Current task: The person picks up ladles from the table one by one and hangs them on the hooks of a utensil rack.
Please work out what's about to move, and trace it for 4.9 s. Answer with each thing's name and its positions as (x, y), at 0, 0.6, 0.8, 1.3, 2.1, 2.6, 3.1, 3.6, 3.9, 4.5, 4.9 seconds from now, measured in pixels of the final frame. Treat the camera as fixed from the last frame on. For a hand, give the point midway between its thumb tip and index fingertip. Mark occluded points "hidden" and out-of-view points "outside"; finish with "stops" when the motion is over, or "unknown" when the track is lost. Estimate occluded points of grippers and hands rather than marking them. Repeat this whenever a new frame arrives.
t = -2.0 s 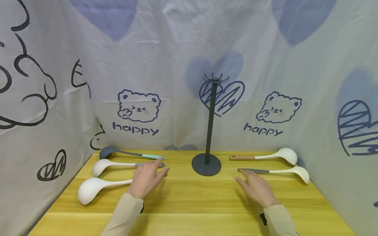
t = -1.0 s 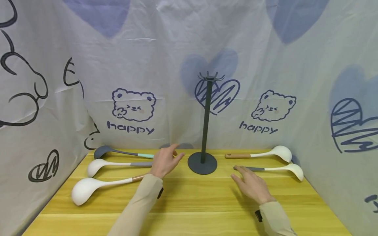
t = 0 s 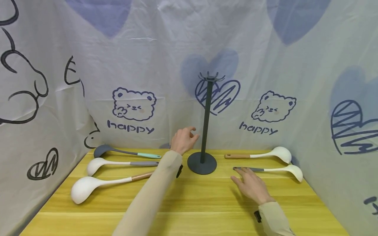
dark gray utensil rack: (206, 127) (206, 127) (206, 125) (206, 125) (203, 128) (201, 133) (203, 138) (203, 141) stops
left hand: (197, 132) (205, 120) (205, 121) (207, 124) (203, 131) (202, 137) (204, 141) stops

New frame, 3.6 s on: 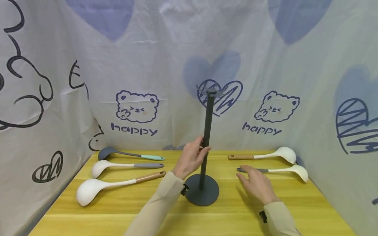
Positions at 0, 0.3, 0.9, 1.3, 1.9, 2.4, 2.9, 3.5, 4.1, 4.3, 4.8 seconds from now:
left hand: (208, 144) (208, 145) (208, 145) (208, 144) (207, 146) (201, 152) (185, 158) (165, 160) (148, 173) (144, 175) (140, 178)
right hand: (235, 166) (234, 167) (232, 168) (229, 168) (229, 168) (228, 167) (226, 167) (219, 166) (219, 164) stops

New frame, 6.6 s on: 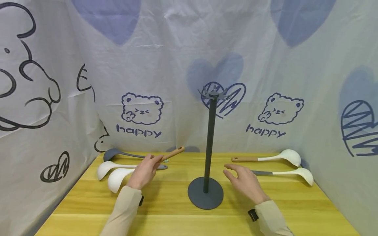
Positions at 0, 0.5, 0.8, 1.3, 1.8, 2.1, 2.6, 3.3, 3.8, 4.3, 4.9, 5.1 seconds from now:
white ladle with wooden handle: (143, 166) (157, 156) (162, 150) (172, 142) (175, 133) (176, 130) (180, 125) (184, 122) (187, 121) (188, 123) stops
left hand: (163, 158) (171, 147) (174, 141) (182, 133) (183, 120) (184, 118) (187, 113) (191, 110) (194, 110) (194, 111) stops
right hand: (220, 165) (221, 157) (215, 151) (217, 133) (225, 106) (227, 95) (222, 90) (221, 93) stops

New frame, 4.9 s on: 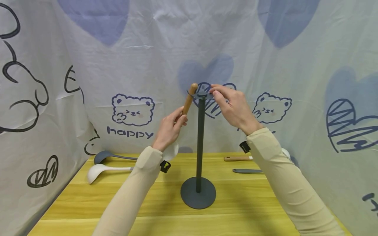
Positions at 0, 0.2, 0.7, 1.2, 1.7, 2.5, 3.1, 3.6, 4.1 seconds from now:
white ladle with wooden handle: (180, 124) (181, 124) (184, 125) (186, 125) (188, 125) stops
left hand: (186, 112) (187, 113) (187, 114) (189, 116) (191, 121) (191, 120) (189, 123) (186, 127) (182, 131)

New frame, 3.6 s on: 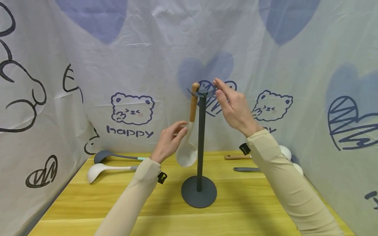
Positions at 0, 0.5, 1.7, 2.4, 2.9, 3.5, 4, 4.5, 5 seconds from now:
white ladle with gray handle: (122, 168) (122, 168) (122, 168) (122, 168) (122, 168) (123, 168) (123, 168) (125, 168) (130, 165)
left hand: (187, 125) (183, 130) (167, 153) (152, 162) (143, 164) (139, 168) (140, 167) (142, 167) (146, 162)
right hand: (214, 86) (217, 95) (216, 142) (217, 151) stops

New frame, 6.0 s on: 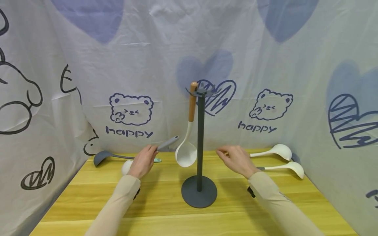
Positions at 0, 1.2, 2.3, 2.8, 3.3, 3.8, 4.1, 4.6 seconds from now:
white ladle with gray handle: (146, 155) (156, 145) (164, 137) (169, 134) (170, 131) (171, 129) (172, 128) (171, 124)
left hand: (159, 149) (164, 136) (170, 127) (173, 125) (173, 123) (175, 121) (175, 120) (175, 114)
right hand: (213, 150) (210, 136) (217, 113) (218, 99) (215, 88) (210, 91) stops

